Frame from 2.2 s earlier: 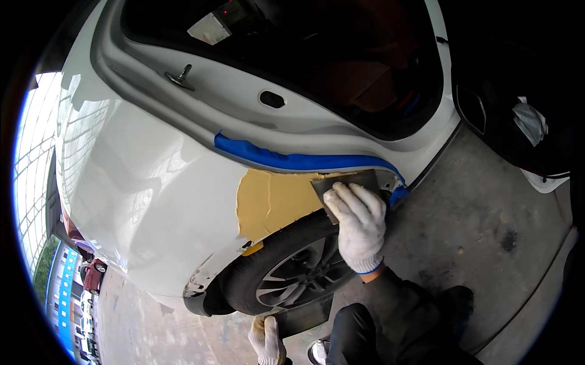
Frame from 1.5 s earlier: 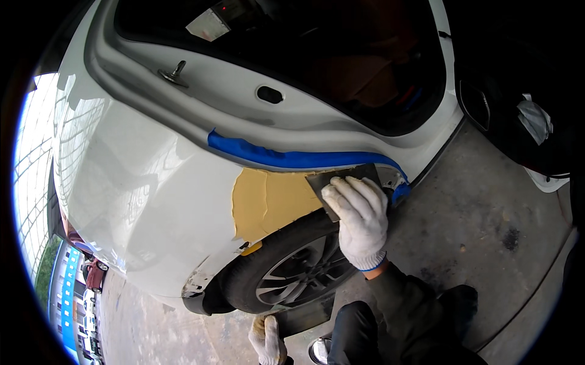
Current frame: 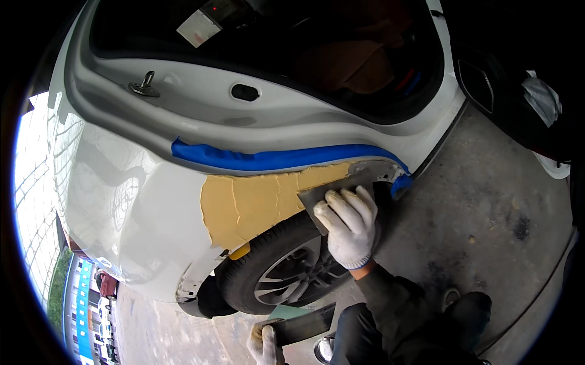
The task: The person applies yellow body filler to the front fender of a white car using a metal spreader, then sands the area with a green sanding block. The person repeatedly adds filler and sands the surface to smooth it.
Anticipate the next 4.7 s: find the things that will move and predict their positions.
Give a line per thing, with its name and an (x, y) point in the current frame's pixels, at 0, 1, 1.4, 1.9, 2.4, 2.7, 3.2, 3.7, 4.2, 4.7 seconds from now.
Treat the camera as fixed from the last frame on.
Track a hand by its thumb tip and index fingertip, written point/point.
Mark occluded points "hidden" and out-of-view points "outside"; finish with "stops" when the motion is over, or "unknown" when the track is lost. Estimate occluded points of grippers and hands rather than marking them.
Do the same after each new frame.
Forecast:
wide metal spreader: (336, 199) (356, 195) (345, 262) (372, 213) (314, 302) (360, 278) (341, 305) (316, 326) (241, 184) (265, 286)
narrow metal putty knife: (302, 326) (308, 327) (311, 310) (291, 299) (306, 303) (289, 297) (306, 313) (287, 330) (262, 353) (266, 347)
left hand: (268, 326)/(277, 319) (275, 326)/(284, 320) (278, 308)/(286, 302) (255, 298)/(265, 295) (279, 296)/(287, 293) (255, 293)/(267, 290) (298, 316)/(308, 303) (250, 318)/(258, 313) (225, 354)/(234, 351) (230, 348)/(239, 344)
right hand: (319, 219)/(314, 211) (341, 211)/(336, 201) (348, 275)/(339, 261) (391, 223)/(385, 207) (323, 312)/(308, 302) (384, 284)/(377, 270) (353, 293)/(349, 297) (327, 338)/(320, 325) (238, 212)/(216, 189) (271, 300)/(249, 288)

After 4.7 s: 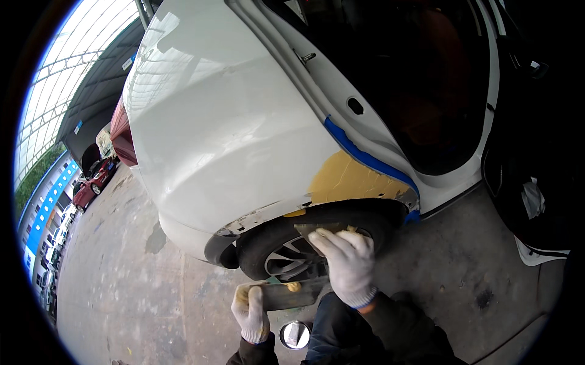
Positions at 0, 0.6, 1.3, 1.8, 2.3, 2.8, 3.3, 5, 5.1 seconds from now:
wide metal spreader: (329, 237) (361, 274) (390, 210) (379, 210) (377, 217) (368, 228) (355, 279) (348, 191) (344, 200)
narrow metal putty knife: (289, 295) (348, 275) (312, 295) (309, 293) (306, 290) (308, 285) (346, 272) (284, 286) (279, 286)
left hand: (256, 288)/(262, 287) (332, 275)/(334, 271) (285, 291)/(288, 287) (284, 288)/(284, 283) (281, 286)/(282, 281) (283, 281)/(283, 277) (328, 254)/(322, 259) (247, 281)/(258, 282) (242, 281)/(253, 281)
right hand: (326, 250)/(318, 234) (382, 266)/(378, 266) (393, 220)/(395, 207) (380, 215)/(383, 205) (377, 218)/(379, 212) (373, 231)/(373, 227) (379, 274)/(371, 264) (370, 174)/(359, 176) (367, 181)/(355, 184)

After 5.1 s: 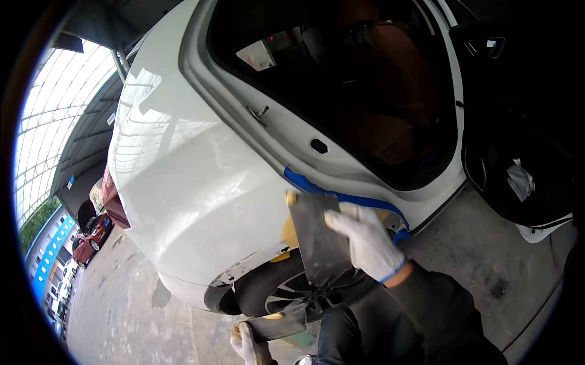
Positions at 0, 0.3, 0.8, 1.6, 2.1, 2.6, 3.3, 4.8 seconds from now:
wide metal spreader: (320, 237) (324, 316) (357, 291) (369, 306) (365, 343) outside outside outside
narrow metal putty knife: (276, 325) (303, 325) (323, 307) (327, 326) (320, 343) outside outside hidden
green flexible smoothing board: (298, 339) (298, 339) (298, 339) (298, 339) (298, 339) (298, 339) (286, 331) (335, 307)
left hand: (239, 324)/(250, 323) (268, 316)/(275, 315) (298, 308)/(302, 305) (297, 324)/(302, 322) (295, 349)/(303, 347) outside outside (302, 333)/(310, 316)
right hand: (331, 219)/(321, 224) (340, 323)/(324, 312) (370, 285)/(373, 293) (372, 299)/(364, 294) (358, 327)/(354, 330) outside (301, 328)/(304, 320) (372, 310)/(367, 296)

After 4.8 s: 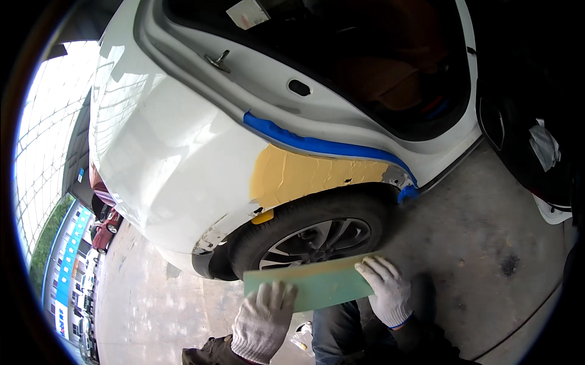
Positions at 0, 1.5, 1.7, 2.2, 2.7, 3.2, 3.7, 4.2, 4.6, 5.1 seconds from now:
green flexible smoothing board: (313, 284) (311, 192) (311, 190) (312, 191) (310, 201) (311, 216) (325, 225) (316, 196) (316, 211) (317, 201)
left hand: (285, 307)/(294, 289) (283, 206)/(303, 192) (284, 210)/(306, 193) (288, 214)/(309, 194) (287, 222)/(305, 204) (286, 236)/(300, 224) (294, 262)/(312, 247) (295, 225)/(310, 202) (292, 246)/(307, 222) (291, 236)/(304, 215)
right hand: (369, 282)/(363, 266) (354, 210)/(350, 190) (355, 210)/(351, 190) (355, 204)/(349, 187) (350, 206)/(346, 197) (343, 215)/(342, 213) (366, 232)/(365, 223) (362, 209)/(356, 197) (355, 214)/(354, 207) (352, 204)/(353, 199)

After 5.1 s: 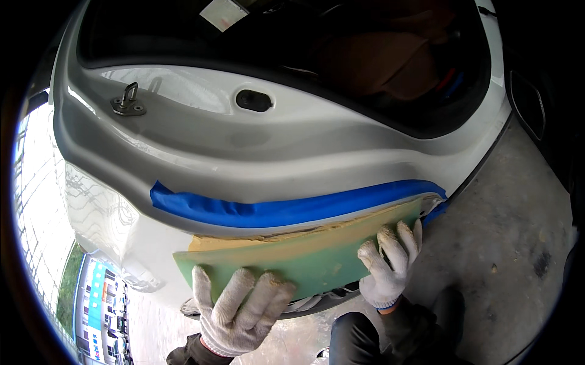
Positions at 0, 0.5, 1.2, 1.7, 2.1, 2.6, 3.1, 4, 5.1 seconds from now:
green flexible smoothing board: (306, 262) (310, 280) (309, 265) (313, 284) (330, 318) (340, 328) (322, 298) (328, 295) (402, 292)
left hand: (276, 309)/(286, 290) (283, 316)/(293, 303) (283, 311)/(290, 289) (285, 315)/(296, 304) (308, 357)/(324, 347) outside/(347, 352) (294, 345)/(303, 335) (300, 332)/(305, 318) (380, 315)/(381, 307)
right hand: (357, 256)/(356, 252) (355, 273)/(356, 274) (368, 261)/(363, 256) (358, 274)/(359, 275) (374, 310)/(373, 305) (369, 331)/(357, 317) (360, 314)/(343, 295) (344, 295)/(339, 293) (408, 299)/(396, 298)

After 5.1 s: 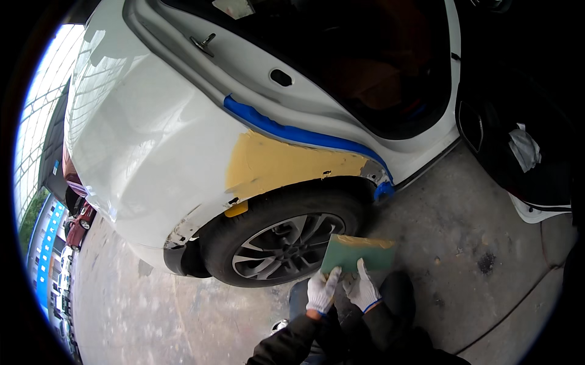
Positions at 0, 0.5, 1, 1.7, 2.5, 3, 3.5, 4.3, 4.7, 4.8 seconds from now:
wide metal spreader: hidden hidden hidden (298, 339) (285, 341) (300, 309) (344, 275) (361, 264) (291, 160) (274, 144)
narrow metal putty knife: hidden hidden hidden (292, 345) (282, 348) (303, 320) (335, 297) (319, 312) (299, 314) (296, 314)
green flexible smoothing board: (358, 256) (361, 249) (356, 243) stops
left hand: (341, 271)/(341, 267) (348, 251)/(347, 255) (337, 248)/(335, 244) (287, 350)/(287, 350) (293, 350)/(292, 347) (297, 335)/(296, 320) (324, 310)/(327, 299) (307, 326)/(309, 312) (290, 330)/(288, 316) (286, 329)/(288, 311)
right hand: (363, 264)/(353, 264) (388, 283)/(387, 286) (394, 265)/(388, 266) (295, 294)/(291, 294) (292, 313)/(288, 312) (320, 314)/(308, 305) (352, 292)/(355, 277) (373, 251)/(359, 252) (310, 180)/(294, 156) (286, 158)/(269, 137)

